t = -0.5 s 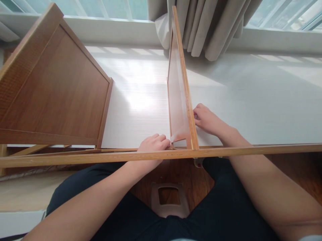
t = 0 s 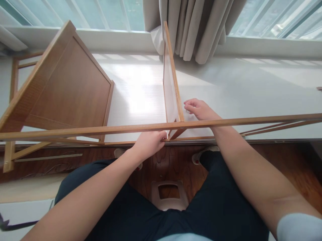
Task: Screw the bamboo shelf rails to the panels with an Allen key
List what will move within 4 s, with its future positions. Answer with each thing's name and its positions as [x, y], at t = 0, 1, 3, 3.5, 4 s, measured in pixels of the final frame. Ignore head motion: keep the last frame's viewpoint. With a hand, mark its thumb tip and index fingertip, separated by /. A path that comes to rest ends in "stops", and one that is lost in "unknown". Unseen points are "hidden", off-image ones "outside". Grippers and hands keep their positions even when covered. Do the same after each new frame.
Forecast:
left hand: [162, 141]/[164, 141] [182, 155]/[183, 162] unknown
right hand: [184, 107]/[185, 110] [184, 171]/[186, 171] [184, 154]/[183, 161] [183, 155]/[184, 164] [179, 152]/[179, 157]

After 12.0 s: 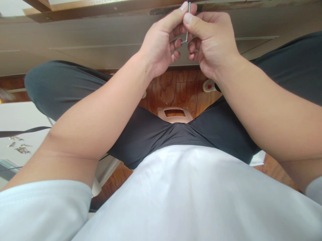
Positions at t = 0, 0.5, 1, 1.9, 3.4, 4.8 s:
right hand: [182, 18]/[188, 33] [182, 18]/[186, 33] [185, 15]/[186, 32] [184, 15]/[184, 29] [183, 17]/[185, 28] [185, 16]/[191, 23]

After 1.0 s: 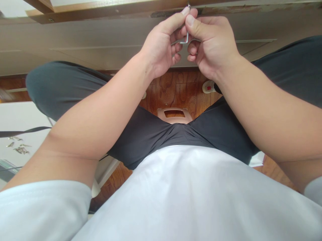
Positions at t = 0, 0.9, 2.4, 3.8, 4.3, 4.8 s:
silver Allen key: [188, 31] [188, 30] [190, 29] [190, 29] [189, 21] [190, 33]
right hand: [185, 18]/[186, 34] [185, 18]/[184, 31] [184, 20]/[185, 31] [185, 19]/[191, 25] [186, 28]/[186, 22] [187, 14]/[187, 21]

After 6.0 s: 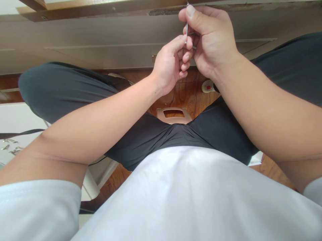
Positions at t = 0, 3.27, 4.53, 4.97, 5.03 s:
silver Allen key: [187, 29] [180, 16] [180, 25] stops
right hand: [183, 7]/[183, 19] outside/[168, 2] [177, 1]/[173, 13] stops

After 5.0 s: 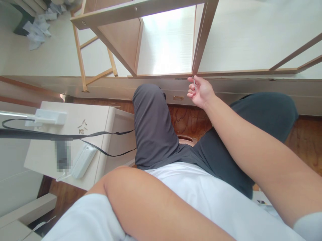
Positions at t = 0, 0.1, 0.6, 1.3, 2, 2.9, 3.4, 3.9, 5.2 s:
right hand: [194, 75]/[191, 79] [194, 75]/[191, 80] [195, 73]/[193, 79] [195, 73]/[190, 79] [193, 74]/[191, 83] [190, 85]/[192, 85] [188, 85]/[191, 87] [192, 91]/[192, 82] [190, 88]/[190, 93]

